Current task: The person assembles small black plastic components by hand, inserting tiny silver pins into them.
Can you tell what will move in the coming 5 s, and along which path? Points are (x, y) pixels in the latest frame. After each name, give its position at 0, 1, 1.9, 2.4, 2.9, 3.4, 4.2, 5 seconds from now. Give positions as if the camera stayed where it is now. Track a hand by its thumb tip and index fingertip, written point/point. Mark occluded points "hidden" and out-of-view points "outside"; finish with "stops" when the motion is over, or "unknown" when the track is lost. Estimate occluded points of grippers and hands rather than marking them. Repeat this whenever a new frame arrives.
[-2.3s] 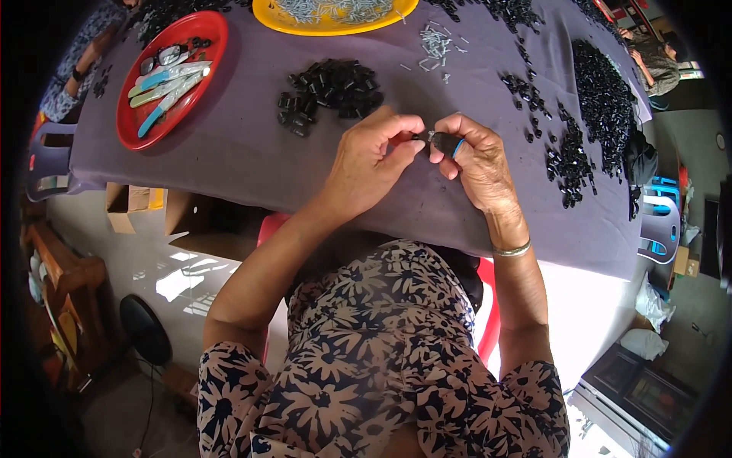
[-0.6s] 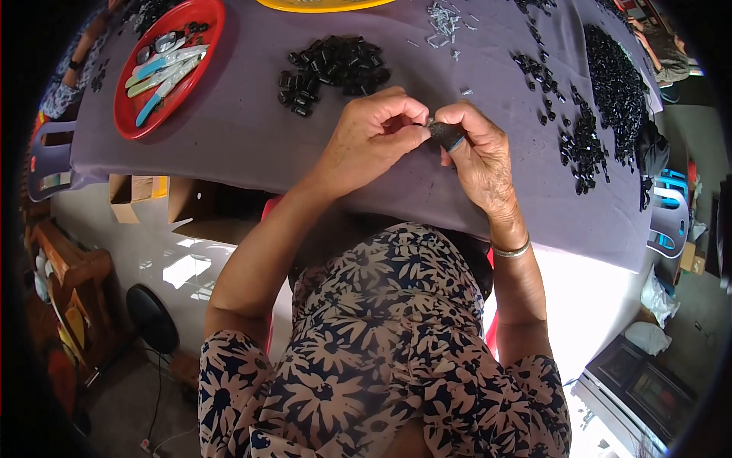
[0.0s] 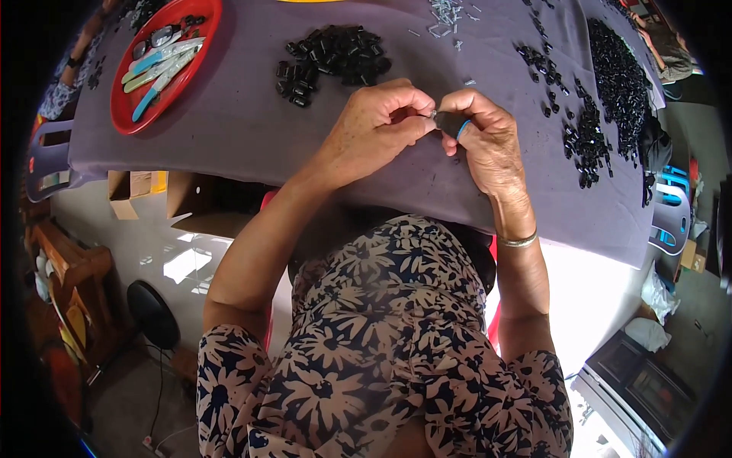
small black plastic insert: (432, 117) (436, 115) (442, 135) (450, 129) (444, 116) (445, 120) (442, 115) (439, 116)
left hand: (429, 122)/(432, 117) (433, 117)/(434, 118) (436, 136)/(436, 138) (444, 130)/(444, 129) (434, 114)/(437, 111) (437, 118)/(439, 121) (443, 118)/(443, 124) (441, 116)/(435, 133)
right hand: (452, 123)/(441, 114) (448, 105)/(436, 116) (436, 141)/(452, 145) (467, 144)/(457, 141) (465, 117)/(448, 117) (460, 114)/(443, 109) (457, 118)/(444, 113) (451, 119)/(446, 118)

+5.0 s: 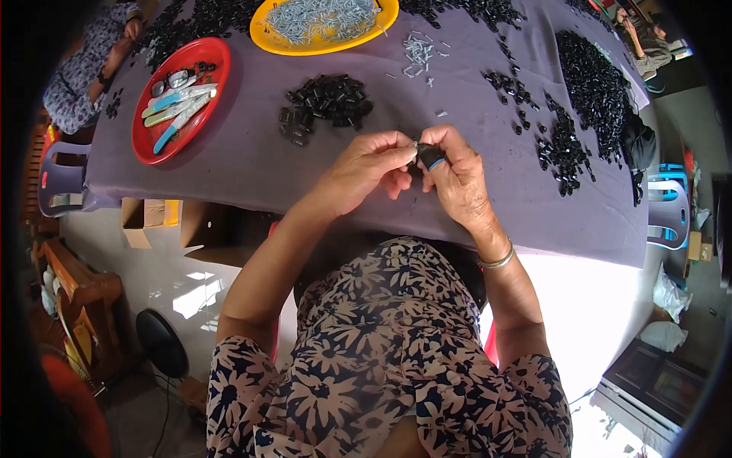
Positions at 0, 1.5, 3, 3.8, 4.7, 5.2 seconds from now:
small black plastic insert: (415, 147) (436, 130) hidden (419, 150) (405, 154) (408, 164)
left hand: (416, 146)/(414, 162) (431, 131)/(430, 123) (391, 121)/(415, 139) (400, 139)/(411, 129) (405, 163)/(411, 150) (406, 174)/(411, 161)
right hand: (426, 148)/(422, 148) (445, 141)/(434, 143) (420, 178)/(400, 156) (440, 164)/(432, 146) (493, 145)/(475, 122) (486, 131)/(474, 120)

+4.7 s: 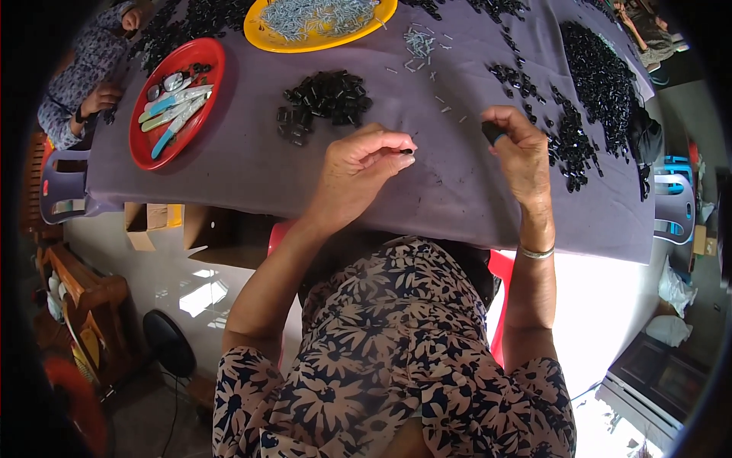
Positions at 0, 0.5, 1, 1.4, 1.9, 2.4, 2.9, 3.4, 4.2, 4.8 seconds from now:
small black plastic insert: (407, 151) (411, 162) (415, 158) (414, 157) (410, 158) (400, 162) (409, 162) (418, 162) (417, 159) (414, 156)
tiny silver pin: (462, 119) (462, 119) (445, 109) hidden hidden hidden hidden hidden hidden hidden
left hand: (408, 161)/(414, 147) (409, 172)/(414, 159) (417, 166)/(418, 155) (415, 164)/(411, 156) (413, 166)/(408, 156) (401, 172)/(397, 159) (397, 170)/(397, 157) (413, 169)/(415, 158) stops
right hand: (499, 140)/(480, 117) (491, 125)/(479, 113) (454, 124)/(446, 122) (435, 157)/(425, 145) (434, 159)/(423, 145) (427, 159)/(408, 148) (425, 161)/(410, 152) (542, 130)/(531, 113) (443, 156)/(434, 145) (446, 164)/(425, 147)

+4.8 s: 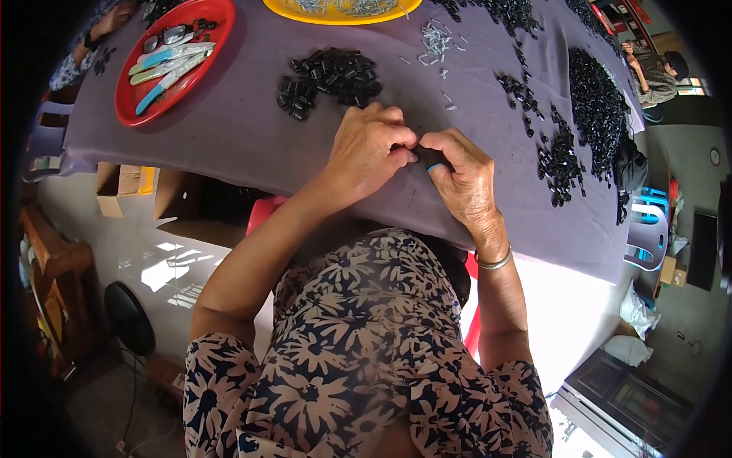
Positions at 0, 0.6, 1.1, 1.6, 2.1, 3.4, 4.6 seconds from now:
left hand: (409, 157)/(408, 149) (404, 152)/(404, 142) (417, 165)/(426, 129) (413, 152)/(415, 108) (405, 155)/(414, 124) (348, 104)/(350, 87) (408, 158)/(411, 126)
right hand: (443, 162)/(427, 141) (436, 159)/(419, 139) (428, 155)/(419, 146) (410, 141)/(409, 129) (411, 146)/(402, 134) (548, 129)/(548, 108) (451, 142)/(447, 135)

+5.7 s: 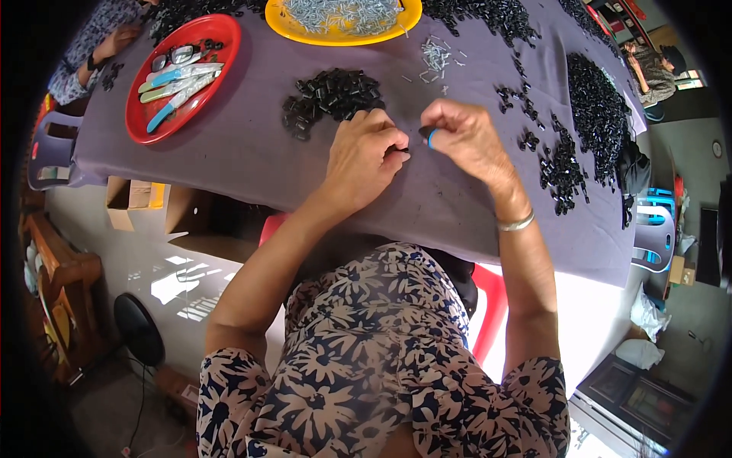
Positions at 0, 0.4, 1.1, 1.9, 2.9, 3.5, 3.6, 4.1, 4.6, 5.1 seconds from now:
glossy black plastic shell: hidden hidden hidden hidden hidden hidden (460, 139) (415, 146) (411, 147) hidden
left hand: (400, 156)/(400, 148) (397, 157)/(395, 148) (385, 151)/(392, 139) (389, 155)/(392, 146) (393, 157)/(396, 148) (396, 157)/(400, 147) stops
right hand: (432, 133)/(427, 129) (421, 148)/(410, 139) (410, 158)/(400, 142) (429, 152)/(421, 134) (534, 132)/(530, 124) (505, 136)/(498, 120) (469, 155)/(460, 132) (443, 152)/(413, 132) (435, 155)/(411, 133) (428, 154)/(410, 136)

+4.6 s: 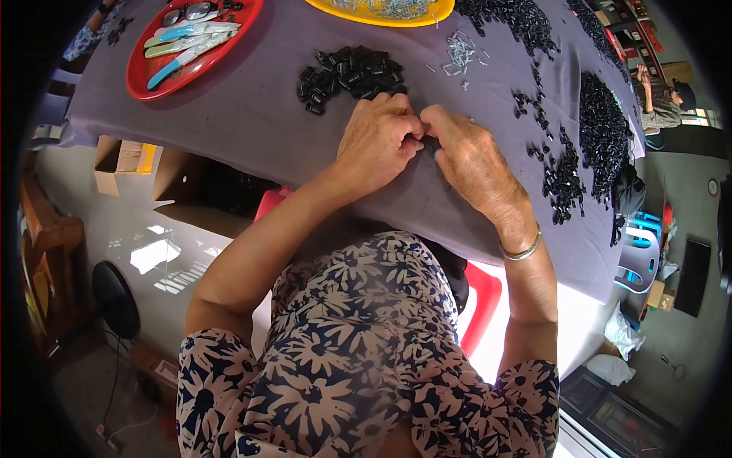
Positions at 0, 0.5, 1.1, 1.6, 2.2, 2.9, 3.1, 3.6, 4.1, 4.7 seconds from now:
left hand: (413, 144)/(418, 138) (412, 149)/(418, 138) (393, 149)/(409, 127) (406, 145)/(415, 122) (371, 108)/(375, 99) (380, 110)/(387, 99) (383, 112)/(389, 103) (410, 146)/(417, 124) (416, 166)/(426, 148) (405, 149)/(406, 134)
right hand: (450, 147)/(430, 122) (441, 146)/(427, 125) (411, 144)/(399, 128) (402, 150)/(395, 137) (481, 146)/(466, 177) (532, 126)/(524, 108) (525, 123)/(519, 107) (488, 135)/(493, 100) (447, 159)/(424, 116) (425, 149)/(410, 113)

